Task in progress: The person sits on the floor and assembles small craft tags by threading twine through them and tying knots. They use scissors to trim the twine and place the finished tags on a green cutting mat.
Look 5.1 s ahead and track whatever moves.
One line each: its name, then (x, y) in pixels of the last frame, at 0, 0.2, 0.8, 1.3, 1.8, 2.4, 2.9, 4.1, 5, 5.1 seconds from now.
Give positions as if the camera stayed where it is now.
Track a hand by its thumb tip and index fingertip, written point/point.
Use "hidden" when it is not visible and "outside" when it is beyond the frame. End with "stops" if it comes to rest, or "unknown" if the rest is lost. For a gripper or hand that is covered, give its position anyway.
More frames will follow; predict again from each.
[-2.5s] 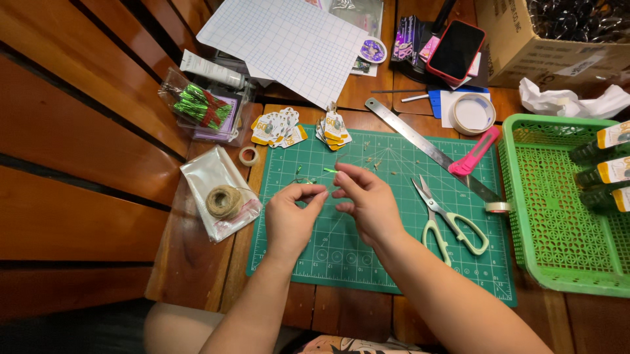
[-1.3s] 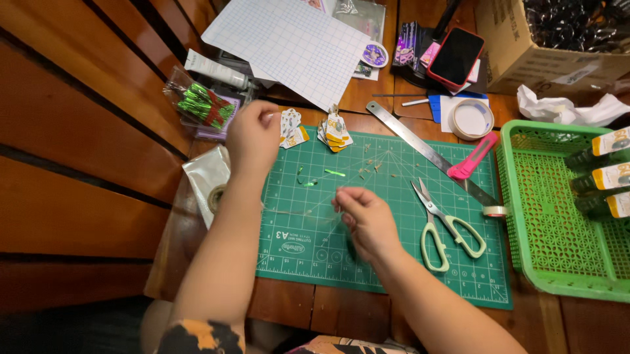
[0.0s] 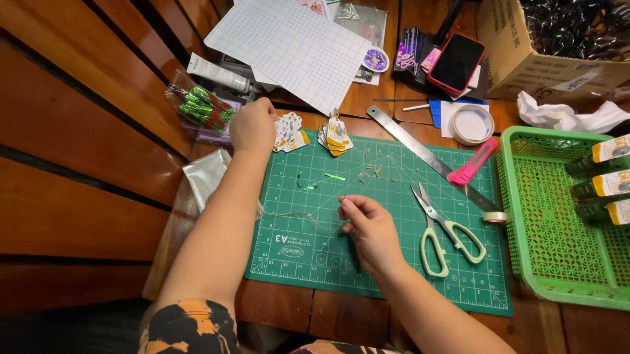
white and yellow paper tag: hidden hidden hidden (278, 120) (357, 174) (366, 177) (366, 176) hidden (358, 185) (358, 189)
strand of jute twine: (300, 216) (300, 215) (303, 212) (305, 214) (295, 198) (303, 196) (304, 196) (293, 200) (290, 200) (297, 199)
left hand: (275, 118)/(272, 117) (281, 114)/(277, 113) (282, 120)/(280, 119) (279, 110)/(274, 111) (349, 160)/(349, 158) (361, 167)/(363, 166) (361, 166)/(365, 167) (367, 178)/(366, 176) (358, 156)/(358, 159) (354, 160)/(354, 162)
right hand: (343, 201)/(341, 198) (347, 200)/(344, 197) (351, 199)/(349, 197) (351, 201)/(349, 200) (363, 172)/(364, 174) (369, 172)/(367, 173) (366, 174)/(367, 175) (364, 180)/(370, 171) (364, 187)/(366, 183) (360, 189)/(364, 186)

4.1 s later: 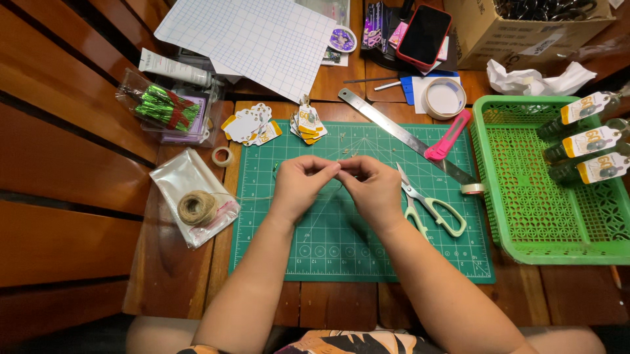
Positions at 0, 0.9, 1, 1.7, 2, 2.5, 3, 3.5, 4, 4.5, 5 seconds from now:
white and yellow paper tag: hidden (330, 174) (330, 179) (331, 204) (332, 205) (331, 207) (329, 211) (329, 219) (328, 214) (327, 212) (329, 209)
strand of jute twine: (264, 198) (260, 197) (268, 196) (314, 188) (316, 184) (317, 184) (317, 186) (315, 186) (311, 174) (310, 171) (310, 169)
left hand: (339, 166)/(337, 164) (325, 144)/(326, 148) (322, 149)/(322, 151) (308, 188)/(312, 192) (315, 176)/(317, 179) (321, 170)/(319, 176) (313, 167)/(314, 166) (302, 169)/(302, 166) (311, 176)/(303, 168) (319, 176)/(315, 174) (310, 177)/(301, 169)
right hand: (335, 168)/(340, 159) (336, 176)/(337, 172) (332, 178)/(335, 175) (323, 185)/(327, 180) (321, 185)/(325, 179) (322, 189)/(325, 183) (322, 195)/(321, 188) (323, 197)/(320, 195) (320, 193)/(319, 192) (319, 192)/(320, 187) (320, 190)/(321, 184)

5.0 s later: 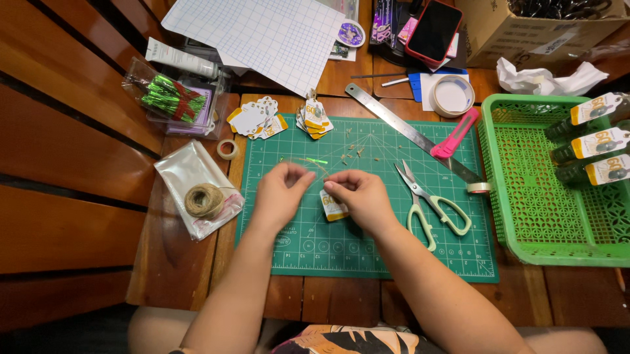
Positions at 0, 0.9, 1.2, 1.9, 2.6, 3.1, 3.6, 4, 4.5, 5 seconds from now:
white and yellow paper tag: (334, 206) (329, 214) (328, 214) (330, 209) (331, 209) (328, 210) (323, 215) (315, 204) (309, 198) (302, 207)
strand of jute twine: (315, 165) (316, 179) (314, 177) (312, 166) (315, 173) (310, 167) (310, 188) (299, 192) (292, 191) (299, 178)
scissors with pale green handles: (424, 200) (424, 200) (424, 200) (424, 200) (424, 200) (424, 200) (424, 200) (420, 200) (418, 207) (393, 205)
left hand: (315, 173)/(306, 164) (322, 177)/(311, 175) (316, 171)/(307, 170) (313, 168)/(310, 161) (310, 169)/(303, 166) (325, 176)/(316, 173) (319, 174)/(313, 165) (311, 173)/(310, 164) (312, 179)/(310, 159) (307, 184)/(309, 161)
right hand: (324, 186)/(325, 180) (319, 197)/(320, 188) (318, 197)/(321, 186) (322, 185)/(321, 182) (322, 189)/(321, 188) (321, 188)/(322, 186) (319, 195)/(320, 190) (416, 216)/(422, 200) (422, 230)/(427, 204) (392, 225)/(379, 196)

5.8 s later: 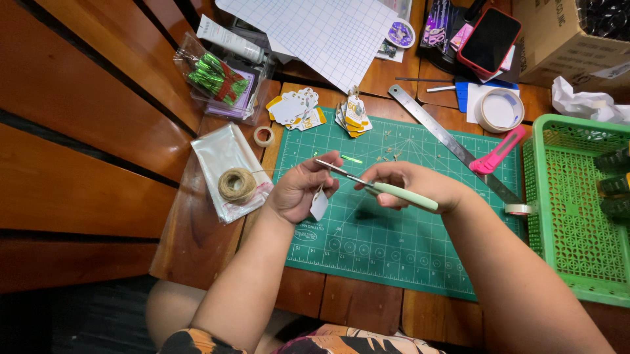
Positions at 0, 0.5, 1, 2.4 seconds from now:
strand of jute twine: (317, 177) (317, 176) (301, 169) (320, 185)
scissors with pale green handles: (376, 187) (377, 185) (378, 184) (495, 228)
left hand: (327, 177)/(334, 154) (328, 178)/(334, 155) (331, 179)/(338, 155) (425, 221)/(418, 195)
right hand: (376, 205)/(361, 189) (381, 197)/(360, 192) (381, 200)/(365, 191) (419, 235)/(417, 230)

